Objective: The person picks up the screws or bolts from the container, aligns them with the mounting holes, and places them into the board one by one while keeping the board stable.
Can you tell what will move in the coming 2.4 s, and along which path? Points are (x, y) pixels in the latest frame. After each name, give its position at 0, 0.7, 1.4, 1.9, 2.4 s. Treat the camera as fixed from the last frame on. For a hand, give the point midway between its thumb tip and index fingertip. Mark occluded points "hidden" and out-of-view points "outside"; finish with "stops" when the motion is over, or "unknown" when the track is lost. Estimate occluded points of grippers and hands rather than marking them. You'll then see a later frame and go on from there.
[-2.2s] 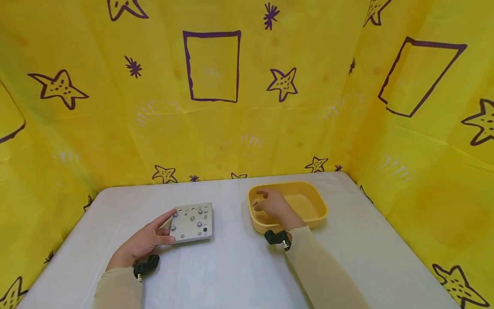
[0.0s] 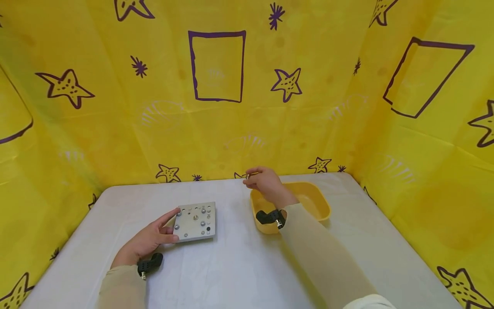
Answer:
small metal screw: (248, 176) (194, 205) (188, 210) stops
right hand: (241, 178) (188, 202) (184, 209) (200, 199) (233, 189)

